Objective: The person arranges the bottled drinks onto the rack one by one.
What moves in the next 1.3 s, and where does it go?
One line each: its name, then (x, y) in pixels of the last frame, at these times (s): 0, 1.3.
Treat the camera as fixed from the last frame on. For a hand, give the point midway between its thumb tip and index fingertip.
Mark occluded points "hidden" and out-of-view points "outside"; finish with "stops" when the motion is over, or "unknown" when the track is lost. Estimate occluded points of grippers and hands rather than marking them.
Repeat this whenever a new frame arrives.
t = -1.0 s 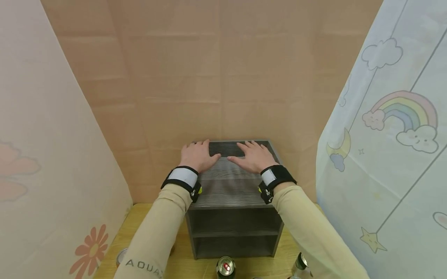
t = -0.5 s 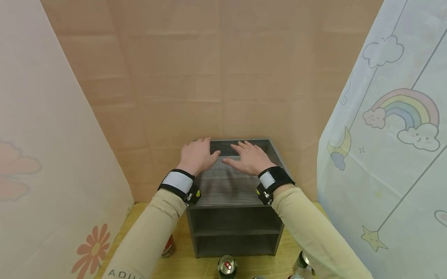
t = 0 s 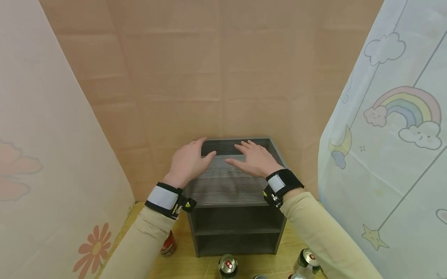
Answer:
left hand: (213, 146) (165, 145)
right hand: (235, 154) (295, 166)

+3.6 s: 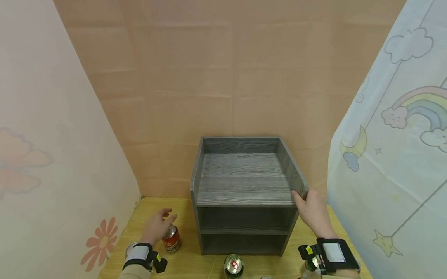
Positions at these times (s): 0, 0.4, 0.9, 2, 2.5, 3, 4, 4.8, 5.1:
red Coca-Cola can: (171, 239) (171, 239) (173, 238) (170, 234) (167, 224) (169, 210) (164, 180) (172, 158) (181, 156)
left hand: (174, 215) (176, 225) (175, 235) (170, 236) (169, 220) (170, 205) (166, 174) (173, 153) (184, 151)

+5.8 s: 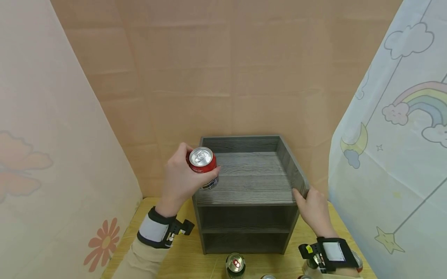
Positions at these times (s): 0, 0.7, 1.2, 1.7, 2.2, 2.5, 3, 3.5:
red Coca-Cola can: (204, 167) (211, 175) (211, 179) stops
left hand: (210, 162) (216, 171) (215, 173) (215, 173) (214, 172) (215, 169) (213, 170) (211, 171)

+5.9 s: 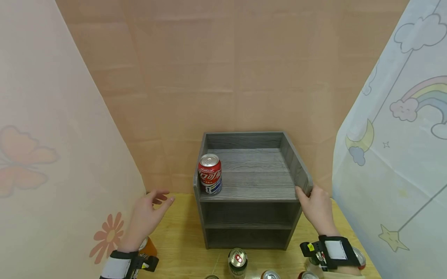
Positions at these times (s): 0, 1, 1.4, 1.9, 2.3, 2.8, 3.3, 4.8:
orange Fanta can: (148, 249) (148, 249) (148, 249) (148, 249) (144, 250) (144, 249) (145, 245) (164, 226)
left hand: (172, 196) (154, 225) (143, 233) (142, 241) (145, 248) (145, 250) (146, 246) (167, 224)

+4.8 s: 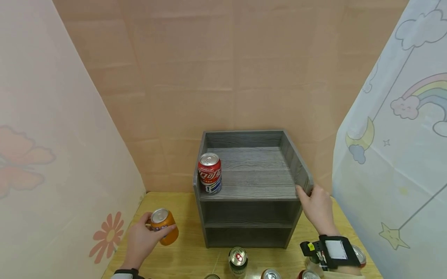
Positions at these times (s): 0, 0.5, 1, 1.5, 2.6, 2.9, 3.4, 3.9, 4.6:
orange Fanta can: (164, 226) (172, 225) (184, 225) (195, 226) (210, 224) (214, 222) (217, 219) (218, 215) (219, 210)
left hand: (167, 223) (176, 224) (189, 226) (200, 233) (218, 228) (222, 226) (223, 223) (224, 218) (223, 211)

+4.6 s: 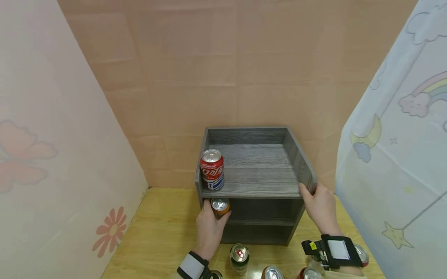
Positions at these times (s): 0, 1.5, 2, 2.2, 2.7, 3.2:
left hand: (225, 208) (228, 205) (228, 206) (229, 210) (226, 218) (218, 227)

